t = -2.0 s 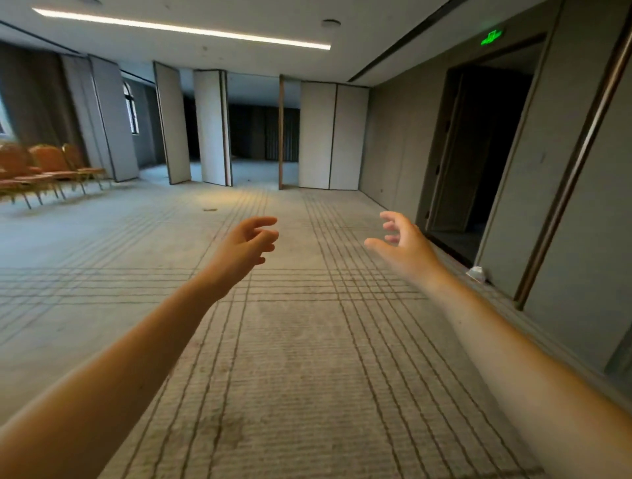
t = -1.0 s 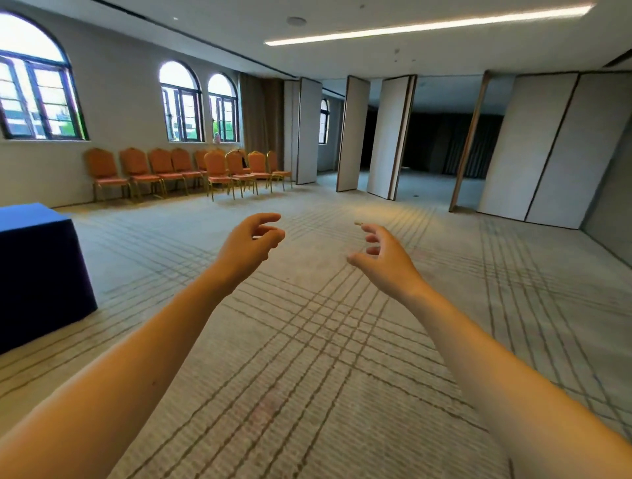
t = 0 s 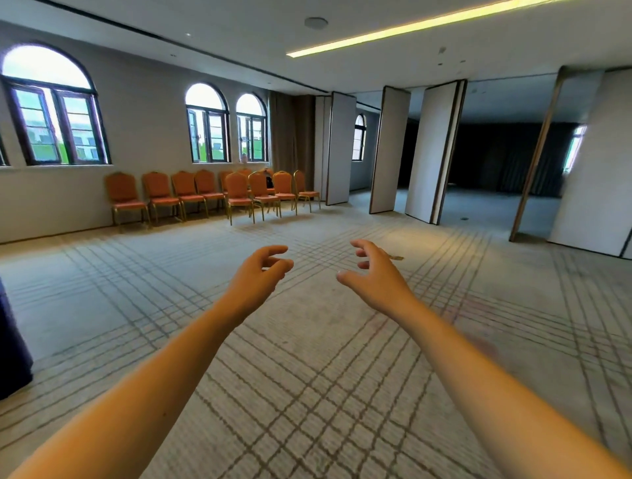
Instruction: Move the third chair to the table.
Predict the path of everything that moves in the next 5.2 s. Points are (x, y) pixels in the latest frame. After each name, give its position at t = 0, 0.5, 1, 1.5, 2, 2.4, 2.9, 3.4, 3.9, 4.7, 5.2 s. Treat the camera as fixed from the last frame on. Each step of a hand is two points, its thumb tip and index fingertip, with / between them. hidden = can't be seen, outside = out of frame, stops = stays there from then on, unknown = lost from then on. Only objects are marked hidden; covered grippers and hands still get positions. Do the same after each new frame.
left hand: (290, 257)/(289, 245) (318, 199)/(315, 195) (319, 190)/(315, 187) (324, 180)/(319, 177) (319, 174)/(314, 172) (312, 173)/(308, 172) (305, 169)/(301, 169) (295, 167)/(291, 167) (287, 166)/(284, 166) (268, 165)/(265, 165) (260, 167)/(257, 167)
right hand: (337, 269)/(350, 238) (342, 207)/(350, 192) (335, 196)/(341, 185) (337, 185)/(340, 176) (331, 178)/(333, 171) (322, 177)/(324, 171) (315, 172)/(316, 166) (305, 169)/(306, 165) (296, 170)/(297, 166) (276, 166)/(276, 163) (268, 167)/(268, 165)

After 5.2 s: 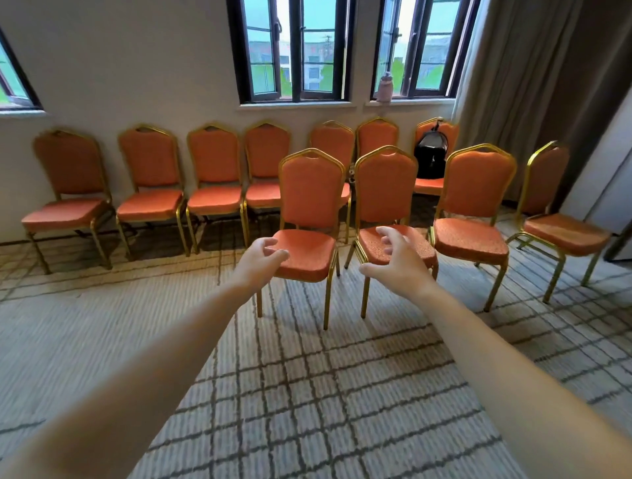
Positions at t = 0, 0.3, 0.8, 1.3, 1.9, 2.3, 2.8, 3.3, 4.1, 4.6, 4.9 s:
orange banquet chair with gold frame: (302, 247) (302, 247) (302, 247) (302, 247) (302, 247) (302, 247) (297, 251) (294, 253) (291, 237) (290, 206) (291, 198)
left hand: (288, 250)/(277, 239) (307, 215)/(296, 210) (298, 187)/(290, 187) (280, 191)/(272, 195) (276, 229)/(271, 236) (283, 255)/(280, 263) (279, 263)/(282, 274) (278, 264)/(286, 275) (276, 249)/(284, 260) (265, 212)/(274, 237) (266, 203)/(276, 230)
right hand: (359, 265)/(376, 227) (357, 219)/(366, 196) (325, 186)/(331, 174) (301, 190)/(301, 182) (298, 207)/(292, 205) (299, 225)/(295, 224) (296, 231)/(299, 233) (295, 232)/(299, 237) (289, 218)/(292, 223) (277, 185)/(281, 195) (274, 175)/(276, 188)

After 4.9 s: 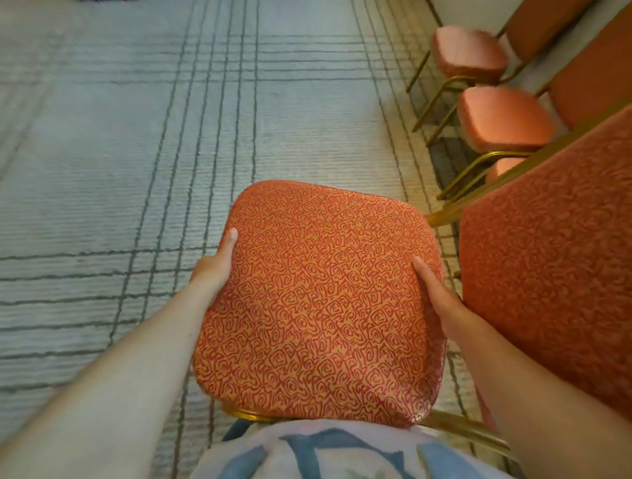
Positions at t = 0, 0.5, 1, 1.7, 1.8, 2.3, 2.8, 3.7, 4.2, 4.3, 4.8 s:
orange banquet chair with gold frame: (324, 304) (267, 281) (225, 215) (195, 84) (188, 75) outside outside outside outside outside outside
left hand: (233, 228)/(224, 263) (156, 205)/(167, 244) (117, 143)/(134, 189) (104, 31)/(121, 85) (101, 20)/(117, 75) outside outside outside outside outside outside
right hand: (409, 258)/(407, 275) (349, 236)/(356, 251) (296, 166)/(310, 192) (241, 32)/(258, 73) (232, 25)/(250, 65) outside outside outside outside outside outside

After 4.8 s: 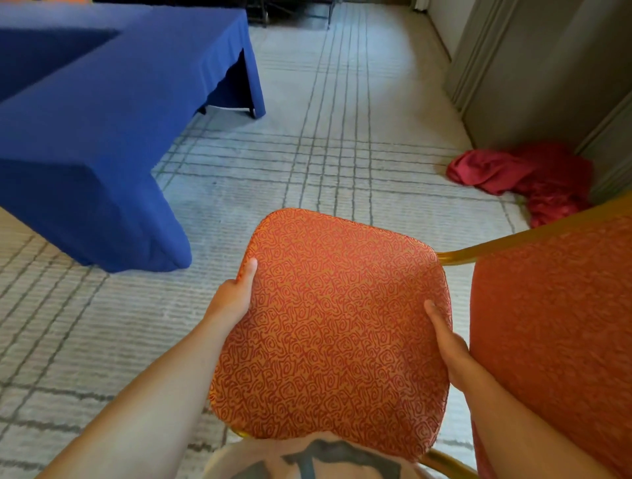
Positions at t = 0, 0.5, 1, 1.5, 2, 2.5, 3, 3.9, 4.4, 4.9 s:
orange banquet chair with gold frame: (336, 329) (327, 190) (344, 130) (339, 97) (338, 59) (338, 36) (312, 17) outside outside outside
left hand: (254, 258)/(248, 291) (265, 115)/(261, 152) (300, 68)/(291, 101) (308, 39)/(299, 71) (311, 3)/(304, 33) outside/(305, 19) outside/(283, 0) outside outside outside
right hand: (426, 299)/(419, 320) (392, 146)/(390, 173) (392, 85)/(391, 113) (377, 62)/(377, 86) (370, 25)/(372, 44) outside/(366, 21) outside/(336, 2) outside outside outside

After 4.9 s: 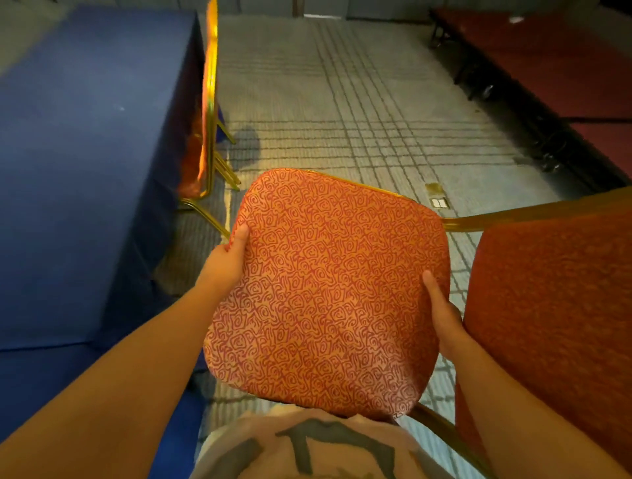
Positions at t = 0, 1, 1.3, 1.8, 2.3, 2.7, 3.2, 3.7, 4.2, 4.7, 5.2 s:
orange banquet chair with gold frame: (331, 290) (277, 237) (276, 249) (284, 260) (280, 261) stops
left hand: (246, 221)/(246, 246) (207, 186)/(213, 218) (217, 211)/(220, 235) (231, 231)/(232, 248) (231, 234)/(227, 251) (257, 223)/(247, 233) (276, 179)/(264, 183) (334, 132)/(336, 136) (325, 131)/(311, 136) (321, 204)/(321, 214) (328, 235)/(334, 248)
right hand: (425, 271)/(414, 293) (318, 192)/(321, 205) (311, 209)/(315, 222) (316, 229)/(320, 240) (316, 234)/(327, 237) (314, 223)/(315, 218) (323, 172)/(318, 163) (358, 124)/(347, 114) (346, 108)/(330, 101) (330, 163)/(321, 161) (331, 182)/(320, 180)

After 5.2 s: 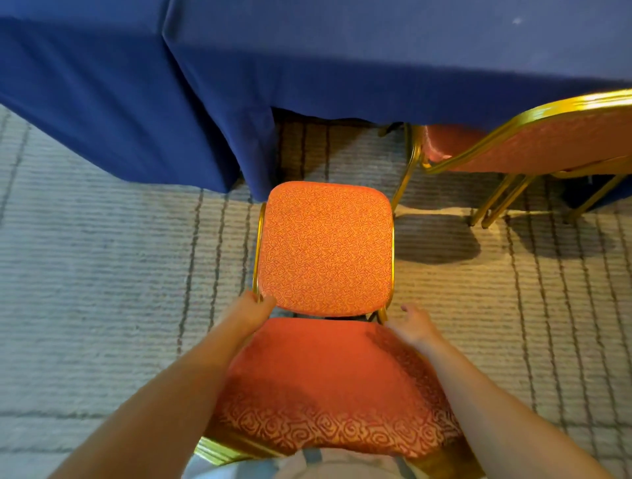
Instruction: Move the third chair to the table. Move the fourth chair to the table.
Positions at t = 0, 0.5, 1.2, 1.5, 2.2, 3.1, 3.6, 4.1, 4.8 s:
orange banquet chair with gold frame: (326, 252) (325, 247) (323, 228) (330, 199) (341, 158) (347, 154) (358, 136) stops
left hand: (271, 298)/(259, 307) (274, 313)/(248, 325) (262, 300)/(230, 311) (267, 253)/(235, 259) (300, 114)/(275, 121) (315, 81)/(305, 98) (379, 8)/(375, 22) outside outside
right hand: (382, 326)/(399, 313) (384, 322)/(396, 333) (380, 309)/(394, 326) (384, 271)/(393, 289) (400, 128)/(411, 145) (399, 88)/(403, 101) (449, 33)/(461, 28) outside outside

